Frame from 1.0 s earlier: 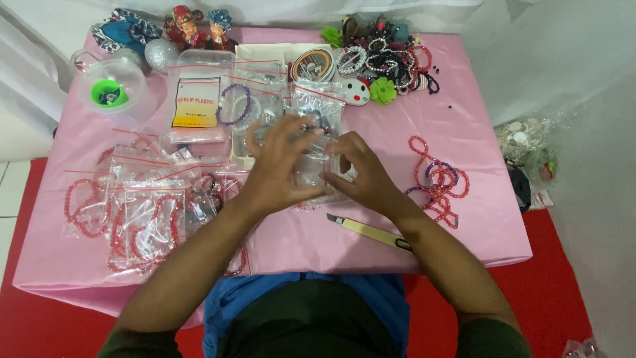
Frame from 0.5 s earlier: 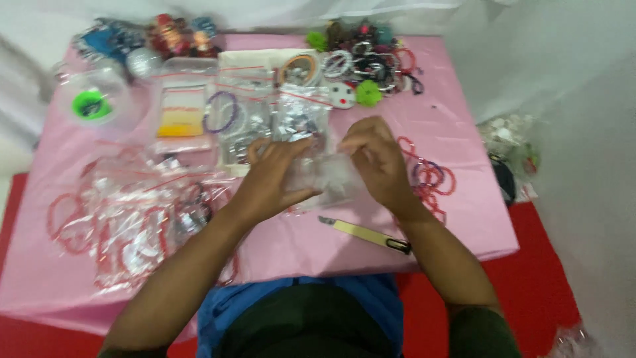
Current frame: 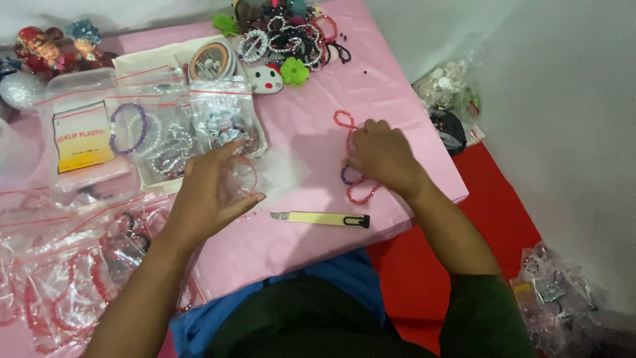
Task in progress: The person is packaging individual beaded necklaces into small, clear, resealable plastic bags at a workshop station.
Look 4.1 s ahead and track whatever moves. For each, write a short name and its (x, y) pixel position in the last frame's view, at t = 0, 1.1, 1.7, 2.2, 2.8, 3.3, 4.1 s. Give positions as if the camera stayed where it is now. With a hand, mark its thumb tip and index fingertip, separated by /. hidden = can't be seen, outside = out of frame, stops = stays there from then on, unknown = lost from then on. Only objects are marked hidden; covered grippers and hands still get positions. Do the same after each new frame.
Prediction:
small clear resealable plastic bag: (266, 174) (259, 173) (247, 173) (242, 179) (245, 171) (234, 166) (231, 165)
red beaded necklace: (349, 134) (359, 103) (197, 170) (174, 148) (187, 157) (187, 154) (191, 159)
left hand: (262, 200)/(240, 144) (261, 197)/(241, 141) (253, 196)/(204, 131) (250, 190)/(204, 131) (250, 188)/(191, 132) (238, 176)/(170, 131) (241, 175)/(173, 133)
right hand: (341, 157)/(360, 148) (417, 35)/(406, 29) (233, 130)/(222, 120) (220, 109)/(215, 101) (208, 133)/(204, 130) (219, 132)/(220, 129) (216, 137)/(206, 134)

